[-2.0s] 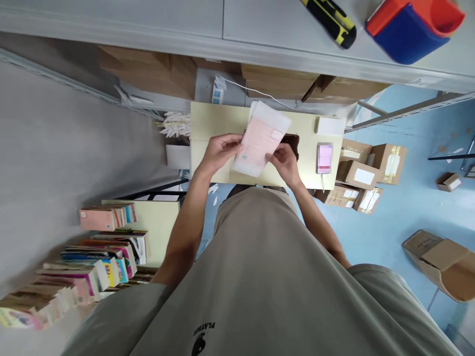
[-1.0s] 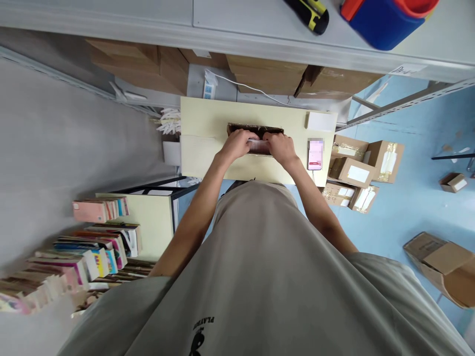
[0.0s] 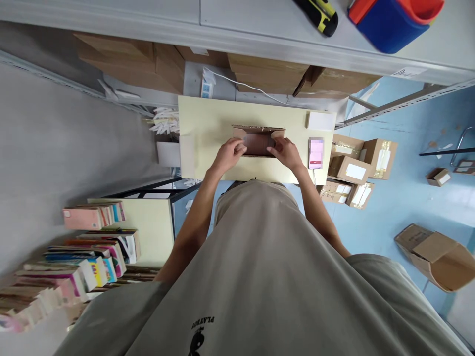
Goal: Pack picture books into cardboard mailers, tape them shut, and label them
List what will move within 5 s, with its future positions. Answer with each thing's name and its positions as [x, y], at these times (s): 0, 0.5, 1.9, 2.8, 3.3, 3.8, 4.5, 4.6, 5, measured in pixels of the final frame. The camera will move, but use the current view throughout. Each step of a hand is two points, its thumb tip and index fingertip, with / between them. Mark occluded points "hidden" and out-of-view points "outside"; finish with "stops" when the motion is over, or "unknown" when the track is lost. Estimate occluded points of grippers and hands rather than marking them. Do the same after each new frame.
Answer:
orange and blue tape dispenser: [393, 22] [393, 22] [393, 22] [394, 6] [288, 143] [252, 156] [232, 158] [232, 158] [242, 174]
left hand: [244, 150]/[246, 142] [240, 143]/[238, 131] [241, 144]/[241, 140] [353, 99]/[350, 73] [285, 159]/[276, 155] [240, 159]/[233, 138] [205, 167]/[213, 153] [205, 167]/[214, 153] [217, 161]/[226, 165]
right hand: [269, 150]/[272, 140] [281, 143]/[282, 129] [284, 143]/[282, 143] [376, 32]/[377, 40] [268, 160]/[273, 146] [252, 168]/[264, 157] [242, 173]/[251, 161] [240, 174]/[250, 162] [241, 184]/[254, 174]

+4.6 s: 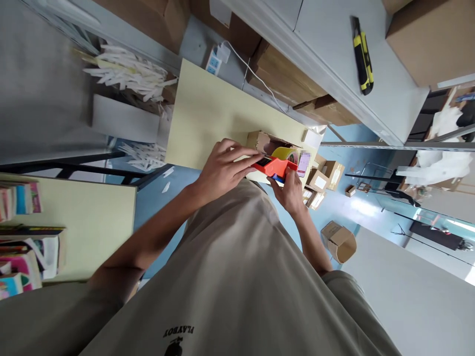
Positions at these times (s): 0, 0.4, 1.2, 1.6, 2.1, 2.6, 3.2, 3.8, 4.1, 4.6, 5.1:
cardboard mailer box: [269, 145] [269, 145] [262, 146] [263, 146] [264, 149] [268, 151] stops
orange and blue tape dispenser: [276, 165] [268, 179] [292, 157] [288, 154] [286, 156] [277, 160] [288, 165] [281, 157] [276, 157] [308, 159] [291, 158]
left hand: [257, 170]/[264, 157] [258, 164]/[252, 166] [254, 140]/[249, 146] [256, 141]/[255, 145] [260, 155]/[257, 140] [273, 158]/[269, 143] [256, 159]/[259, 150] [255, 156]/[248, 146] [248, 147]/[246, 149] stops
right hand: [267, 178]/[275, 168] [265, 187]/[273, 179] [284, 160]/[304, 164] [279, 155]/[297, 162] [275, 158]/[293, 165] [269, 164]/[285, 166] [279, 168]/[297, 172] [278, 163]/[287, 157] [275, 162]/[281, 153] [309, 165]/[316, 162] [290, 163]/[296, 157]

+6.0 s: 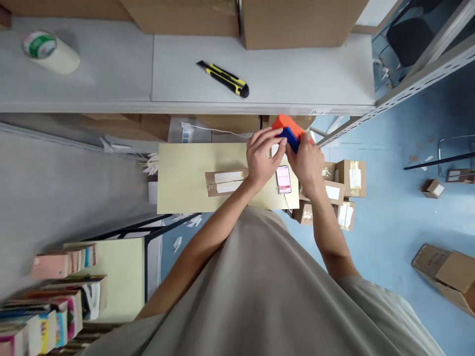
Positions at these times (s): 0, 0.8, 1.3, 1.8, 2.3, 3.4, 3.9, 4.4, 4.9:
cardboard mailer box: [226, 182] [226, 182] [229, 180] [229, 182] [227, 168] [228, 173] stops
orange and blue tape dispenser: [289, 133] [285, 68] [287, 89] stops
white shipping label: [283, 150] [283, 150] [283, 150] [283, 150] [283, 150] [283, 150] [282, 149] [284, 147] [299, 146]
left hand: [282, 140]/[284, 141] [222, 147]/[224, 139] [225, 183]/[217, 186] [213, 186]/[212, 183] [213, 188]/[215, 184] [273, 157]/[271, 152] [271, 161]/[272, 153] [273, 153]/[273, 153] [291, 162]/[292, 151]
right hand: [285, 139]/[294, 140] [275, 89]/[292, 69] [241, 178]/[249, 180] [251, 177]/[255, 179] [255, 183]/[254, 182] [294, 154]/[294, 156] [291, 157]/[291, 154] [294, 152]/[292, 153] [301, 143]/[297, 149]

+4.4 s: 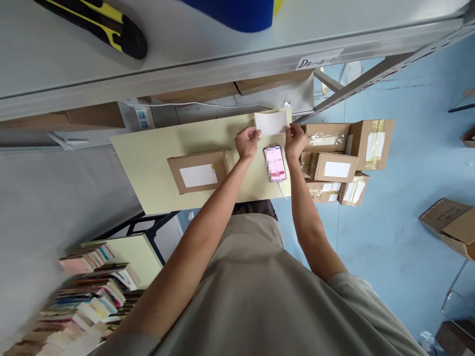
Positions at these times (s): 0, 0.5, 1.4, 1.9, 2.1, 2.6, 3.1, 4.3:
white shipping label: [271, 123] [292, 122] [302, 142] [198, 212] [172, 229] [81, 256] outside [0, 283]
left hand: [259, 130]/[259, 128] [284, 141]/[286, 125] [274, 149]/[275, 126] [204, 218]/[210, 215] [188, 227]/[192, 227] [116, 249]/[125, 247] [65, 264]/[74, 261] [70, 183]/[79, 179]
right hand: [289, 124]/[287, 124] [296, 113]/[292, 120] [317, 132]/[311, 147] [231, 176]/[246, 182] [210, 186]/[230, 188] [141, 207]/[162, 202] [60, 265]/[66, 265] [84, 254]/[98, 252]

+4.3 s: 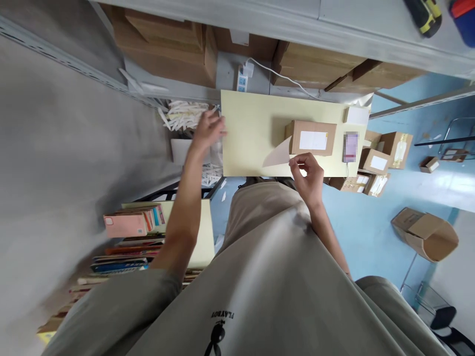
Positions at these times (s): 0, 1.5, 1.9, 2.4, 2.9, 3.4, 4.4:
white shipping label: [278, 154] [323, 141] [324, 138] [318, 140] [306, 139] [303, 139] [303, 137]
left hand: [227, 111]/[217, 112] [327, 139]/[311, 148] [327, 137]/[309, 142] [314, 138]/[302, 143] [298, 138]/[292, 142] [293, 138]/[289, 142] [291, 138]/[289, 141]
right hand: [292, 160]/[291, 164] [332, 142]/[326, 148] [332, 141]/[326, 147] [328, 141]/[325, 149] [318, 139]/[317, 146] [318, 141]/[314, 145] [317, 130]/[313, 132]

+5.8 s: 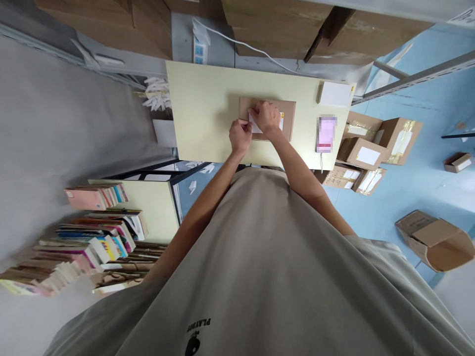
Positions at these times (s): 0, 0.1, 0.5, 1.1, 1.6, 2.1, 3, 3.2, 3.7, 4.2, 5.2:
cardboard mailer box: [267, 119] [267, 119] [267, 119] [267, 119] [267, 125] [275, 167] [388, 198] [394, 196] [439, 169] [386, 163] [383, 206]
white shipping label: [266, 122] [267, 122] [268, 122] [272, 124] [270, 130] [276, 168] hidden hidden [455, 159] [388, 165] [390, 210]
left hand: [251, 122]/[248, 126] [250, 124]/[248, 125] [249, 126]/[246, 124] [251, 125]/[241, 122] [248, 133]/[237, 126] [253, 170]/[249, 169] [354, 197]/[348, 188] [364, 197]/[358, 189] [385, 167]/[386, 152] [354, 176]/[351, 161] [278, 196]/[272, 183]
right hand: [251, 111]/[255, 115] [253, 114]/[255, 117] [253, 122]/[252, 118] [266, 125]/[267, 125] [285, 129]/[289, 129] [297, 178]/[295, 167] [397, 194]/[385, 189] [403, 191]/[393, 188] [429, 177]/[429, 171] [375, 176]/[375, 173] [314, 185]/[308, 182]

